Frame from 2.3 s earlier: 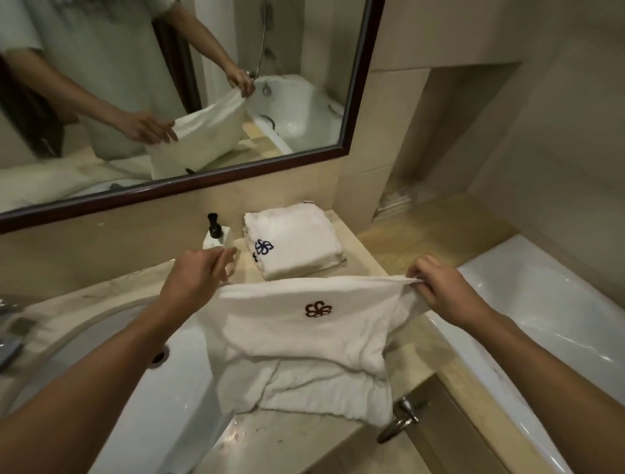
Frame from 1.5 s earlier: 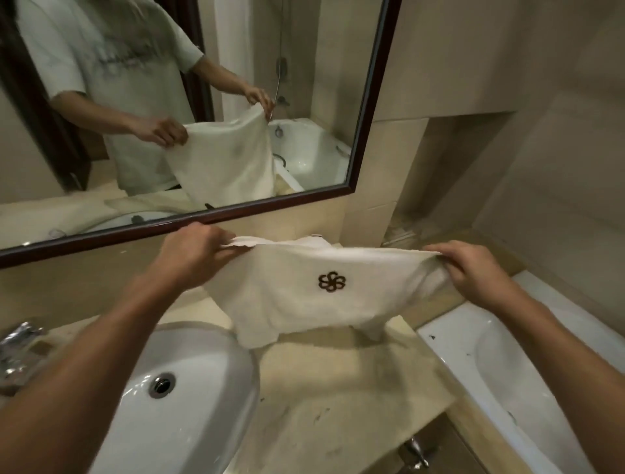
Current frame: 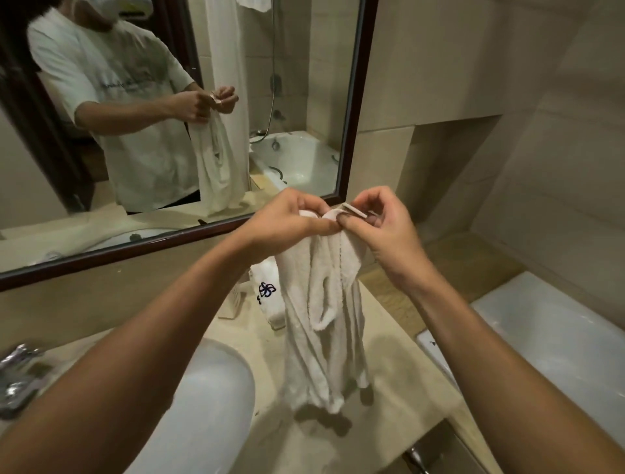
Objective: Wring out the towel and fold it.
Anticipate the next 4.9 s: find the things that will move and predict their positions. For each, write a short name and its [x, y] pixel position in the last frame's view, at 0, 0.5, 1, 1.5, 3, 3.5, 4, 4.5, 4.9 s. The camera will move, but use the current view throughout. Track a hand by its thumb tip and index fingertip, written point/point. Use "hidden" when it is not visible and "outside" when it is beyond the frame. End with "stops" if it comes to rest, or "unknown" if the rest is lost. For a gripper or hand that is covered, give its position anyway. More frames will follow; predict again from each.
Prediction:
white towel with dark red flower emblem: [324, 308] [302, 292] [307, 289] [289, 283] [287, 310] [290, 294] [290, 292] [270, 300] [265, 322]
left hand: [338, 230]/[331, 233] [342, 234]/[339, 228] [335, 200]/[318, 214] [316, 200]/[305, 216] [289, 240]/[284, 231] [198, 257]/[202, 259] [185, 234]/[193, 242] [163, 231]/[162, 225] [188, 209]/[174, 228]
right hand: [341, 216]/[352, 207] [331, 224]/[333, 209] [317, 347]/[346, 329] [329, 331]/[331, 334] [346, 228]/[335, 218] [431, 232]/[420, 231] [433, 227]/[423, 230] [364, 263]/[365, 261] [309, 296]/[315, 292]

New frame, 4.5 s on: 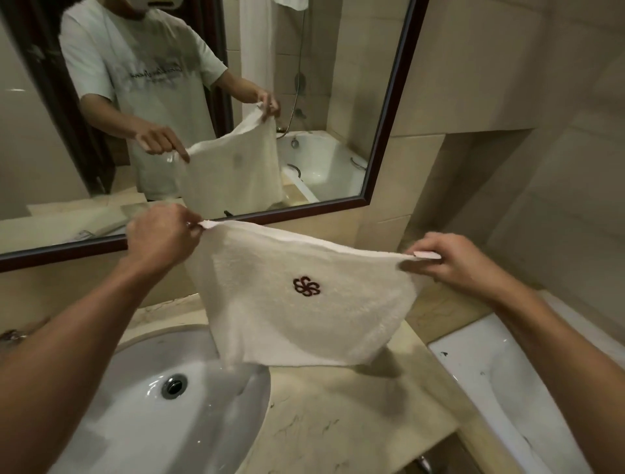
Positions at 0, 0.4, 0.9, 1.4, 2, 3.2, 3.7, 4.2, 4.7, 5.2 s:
white towel with dark red flower emblem: [301, 296] [298, 317] [271, 324] [278, 314] [278, 309] [313, 277] [321, 375] [317, 377] [316, 376] [313, 375]
left hand: [200, 220]/[199, 214] [227, 200]/[210, 218] [243, 221]/[264, 191] [289, 244]/[299, 165] [287, 250]/[291, 197] [263, 207]/[272, 208] [269, 363]/[278, 369] [279, 334]/[283, 344] [288, 332]/[279, 341] [288, 345]/[277, 348]
right hand: [400, 267]/[399, 266] [351, 295]/[355, 292] [303, 296]/[319, 293] [302, 249]/[297, 198] [313, 245]/[313, 239] [387, 219]/[380, 219] [383, 366]/[367, 363] [351, 340]/[355, 340] [346, 345]/[359, 341] [340, 353]/[350, 349]

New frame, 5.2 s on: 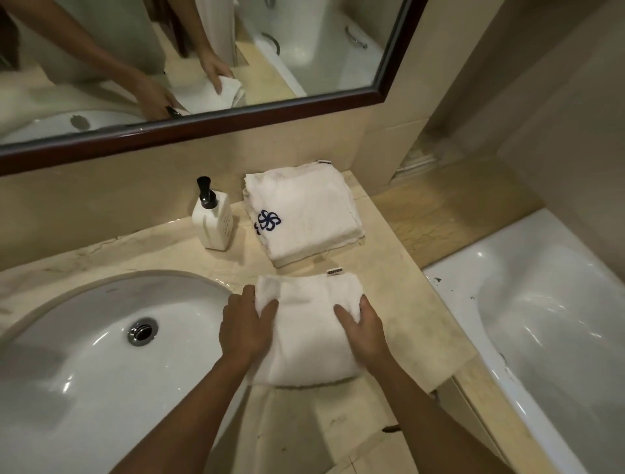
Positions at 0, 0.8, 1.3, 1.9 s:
white towel with dark red flower emblem: [306, 329] [318, 188] [303, 200] [303, 197]
left hand: [274, 297]/[261, 299] [270, 171]/[252, 156] [255, 188]/[245, 192] [287, 194]/[269, 179]
right hand: [339, 305]/[349, 296] [348, 157]/[349, 151] [327, 170]/[334, 169] [314, 185]/[316, 169]

